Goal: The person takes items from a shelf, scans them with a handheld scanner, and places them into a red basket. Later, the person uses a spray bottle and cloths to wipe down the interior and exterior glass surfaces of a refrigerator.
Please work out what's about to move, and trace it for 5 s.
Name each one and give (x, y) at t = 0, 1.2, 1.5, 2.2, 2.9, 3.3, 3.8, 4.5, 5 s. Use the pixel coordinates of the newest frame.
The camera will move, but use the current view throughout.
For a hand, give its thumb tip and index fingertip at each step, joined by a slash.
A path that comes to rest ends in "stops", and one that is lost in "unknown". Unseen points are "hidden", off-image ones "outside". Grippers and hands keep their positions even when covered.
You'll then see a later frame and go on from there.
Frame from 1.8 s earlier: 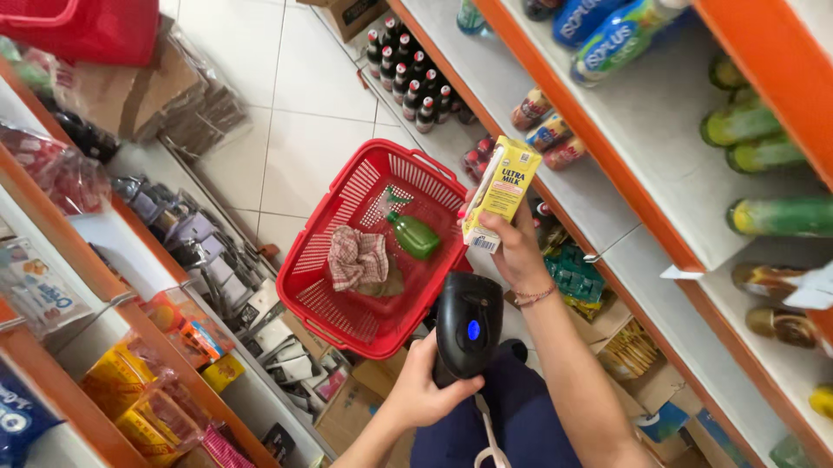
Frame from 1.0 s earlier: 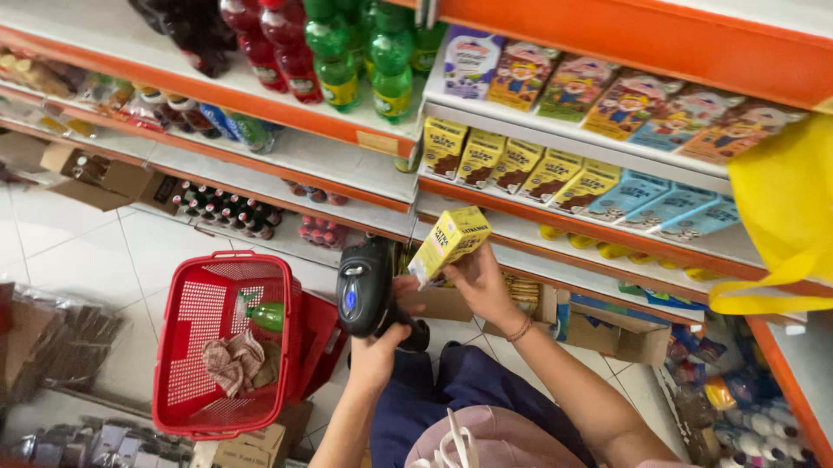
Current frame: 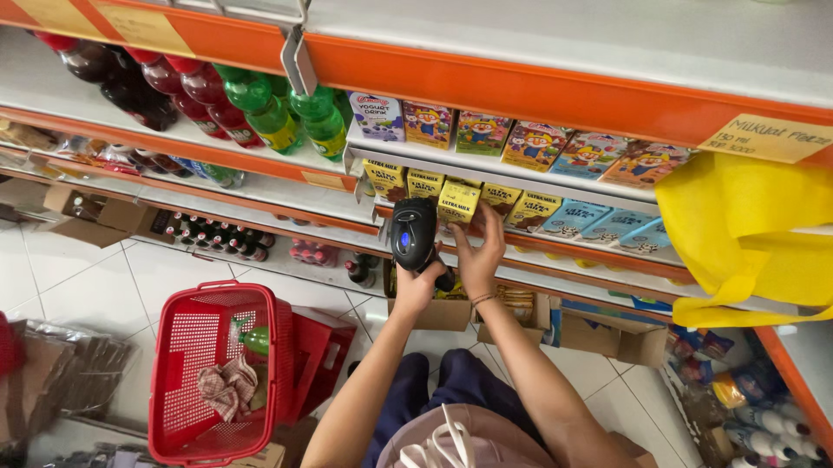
yellow Ultra Milk carton: (457, 203) (466, 181) (466, 181) hidden hidden hidden hidden hidden hidden
black handheld barcode scanner: (414, 235) (367, 271) (232, 371) (168, 400) (200, 368) (215, 362) stops
red perforated shopping basket: (217, 372) (217, 372) (217, 372) (217, 372) (217, 372) (217, 372) (206, 347) (232, 353) (204, 358)
green spray bottle: (255, 339) (255, 339) (255, 339) (245, 332) (253, 314) (253, 314) (258, 317) (247, 290) (241, 294)
red and white checked cloth: (226, 387) (226, 387) (226, 387) (226, 387) (228, 355) (238, 358) (223, 385) (258, 392) (244, 391)
olive green cloth: (258, 394) (258, 394) (258, 394) hidden hidden (248, 378) (213, 406) (248, 420) (234, 421)
left hand: (441, 266)/(432, 236) (429, 278)/(418, 265) (318, 351)/(305, 342) (248, 371)/(235, 390) (256, 354)/(250, 363) (253, 364)/(252, 364) (234, 404)/(222, 417) (265, 410)/(258, 423) (254, 407)/(245, 421)
right hand: (455, 225)/(478, 201) (453, 228)/(471, 219) (373, 295)/(376, 286) (256, 331)/(241, 323) (228, 349)/(226, 334) (234, 346)/(231, 339) (262, 324)/(251, 302) (254, 288)/(246, 271) (247, 291)/(238, 274)

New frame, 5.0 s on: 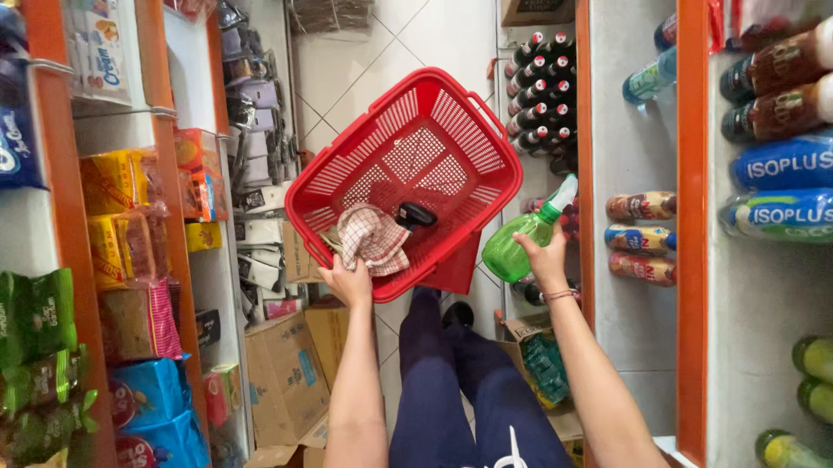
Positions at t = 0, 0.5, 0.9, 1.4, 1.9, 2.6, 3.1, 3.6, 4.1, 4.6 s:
red perforated shopping basket: (404, 185) (407, 185) (400, 168) (357, 78) (321, 45) outside outside outside stops
green spray bottle: (521, 242) (511, 217) (494, 192) (451, 72) outside outside outside outside outside outside
red and white checked cloth: (374, 239) (355, 224) (343, 202) (306, 115) (287, 79) (261, 7) outside outside outside outside
olive green cloth: (336, 238) (324, 209) (316, 186) (274, 103) (249, 77) (222, 9) outside outside outside outside
left hand: (359, 258)/(340, 252) (339, 242)/(324, 231) (329, 221)/(316, 210) (293, 134)/(277, 125) (276, 104)/(258, 101) (254, 28)/(234, 30) outside outside outside outside
right hand: (516, 234)/(534, 211) (517, 200)/(515, 192) (504, 174)/(505, 170) (464, 60)/(466, 59) outside outside outside outside outside outside

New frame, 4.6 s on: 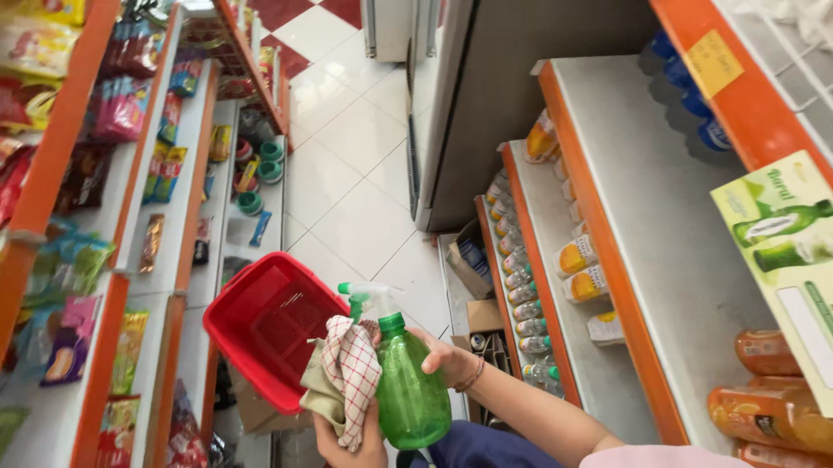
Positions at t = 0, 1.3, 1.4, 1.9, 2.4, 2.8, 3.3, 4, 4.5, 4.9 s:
green spray bottle: (409, 383) (587, 162) (590, 162) (614, 173) (613, 213) (630, 214) (603, 210) stops
red and white checked cloth: (351, 371) (513, 119) (518, 119) (528, 115) (526, 146) (537, 148) (522, 121) (474, 76) (464, 86) (457, 97)
olive green cloth: (323, 387) (559, 113) (562, 115) (575, 124) (568, 104) (562, 87) (555, 65) outside outside outside
left hand: (371, 400)/(326, 379) (543, 134)/(593, 108) (544, 134)/(595, 110) (548, 136)/(619, 122) (558, 166)/(634, 168) (572, 170)/(645, 168) (517, 68)/(581, 56) outside outside outside
right hand: (425, 370)/(376, 344) (572, 137)/(625, 148) (575, 137)/(630, 151) (610, 147)/(655, 165) (601, 192)/(656, 212) (611, 188)/(663, 218) (516, 96)/(557, 149) (469, 79)/(482, 82) (455, 87)/(475, 99) (452, 96)/(467, 117)

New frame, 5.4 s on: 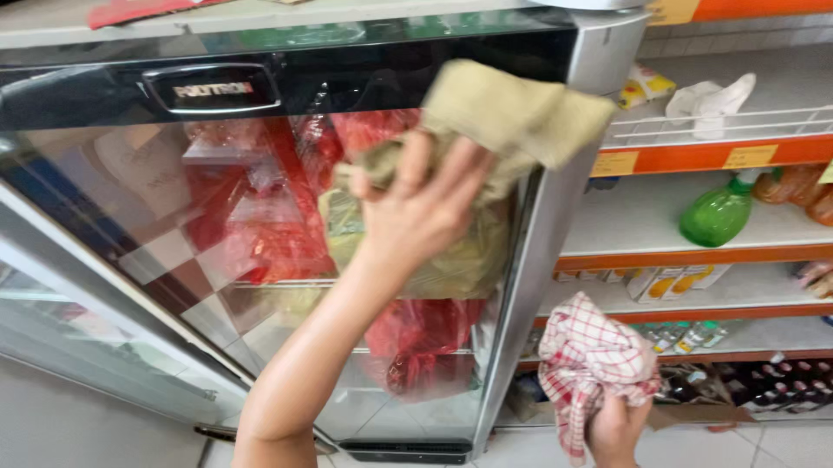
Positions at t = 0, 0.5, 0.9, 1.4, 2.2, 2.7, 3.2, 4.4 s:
red and white checked cloth: (594, 364) (618, 370) (632, 377) (686, 317) (635, 231) (636, 226) (621, 261) outside
olive green cloth: (492, 127) (305, 154) (429, 124) (530, 289) (308, 170) (407, 124) (470, 196) (545, 283)
left hand: (454, 177)/(484, 139) (376, 194)/(350, 160) (436, 194)/(441, 139) (509, 301)/(552, 280) (362, 230)/(345, 192) (431, 205)/(423, 151) (455, 255)/(479, 217) (526, 309)/(553, 290)
right hand: (606, 370)/(618, 340) (627, 377)/(649, 355) (640, 384)/(668, 365) (643, 325)/(726, 336) (558, 287)/(613, 220) (559, 278)/(603, 224) (584, 273)/(618, 276) outside

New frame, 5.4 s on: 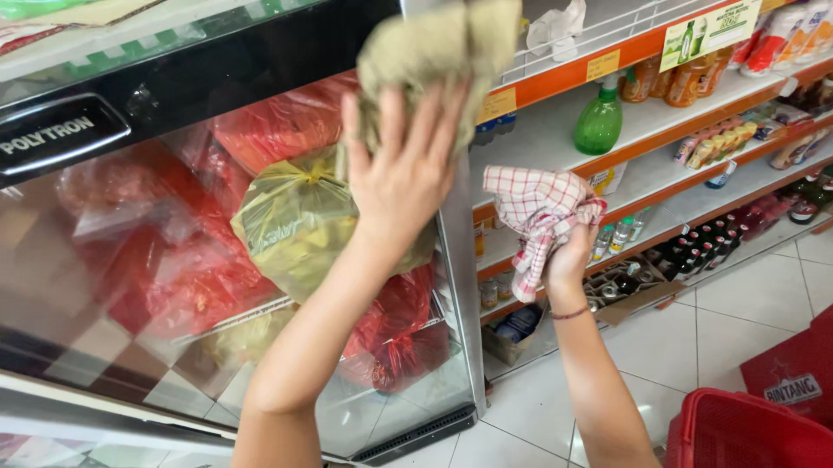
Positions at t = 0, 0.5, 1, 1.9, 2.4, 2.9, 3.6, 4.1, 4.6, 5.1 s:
red and white checked cloth: (543, 217) (520, 201) (524, 218) (587, 238) (601, 288) (609, 297) (609, 300) (581, 319) (540, 304) (535, 305)
olive green cloth: (429, 72) (324, 72) (318, 229) (201, 269) (34, 166) (228, 215) (332, 107) (469, 309) (457, 285) (366, 265)
left hand: (433, 141)/(449, 88) (383, 122)/(379, 69) (297, 265)/(303, 251) (246, 303)/(223, 278) (214, 223)/(154, 193) (295, 249)/(259, 214) (384, 163)/(368, 116) (449, 331)/(464, 316) (451, 303)/(455, 301) (363, 304)/(375, 285)
right hand: (567, 216)/(568, 180) (538, 209)/(540, 191) (540, 226)/(553, 203) (607, 266)/(617, 245) (616, 308)/(648, 285) (615, 312)/(647, 292) (624, 316)/(642, 300) (593, 330)/(614, 309) (552, 315)/(558, 298) (551, 318)/(560, 300)

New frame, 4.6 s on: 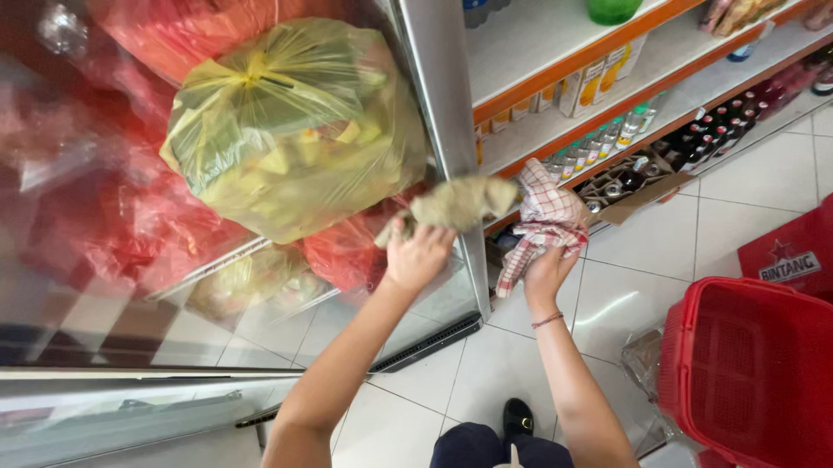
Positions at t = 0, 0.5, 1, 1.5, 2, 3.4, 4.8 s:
red and white checked cloth: (545, 224) (539, 225) (516, 185) (534, 197) (484, 186) (262, 135) outside
olive green cloth: (453, 208) (346, 188) (349, 251) (361, 289) (150, 241) (139, 387) (198, 222)
left hand: (447, 229)/(451, 226) (346, 232)/(357, 210) (340, 277)/(351, 261) (346, 297)/(362, 283) (216, 257)/(176, 234) (157, 392)/(139, 373) (276, 212)/(221, 203)
right hand: (558, 234)/(565, 215) (557, 237)/(567, 217) (488, 209)/(514, 182) (507, 213)/(531, 195) (445, 211)/(465, 183) (242, 194)/(219, 151) outside

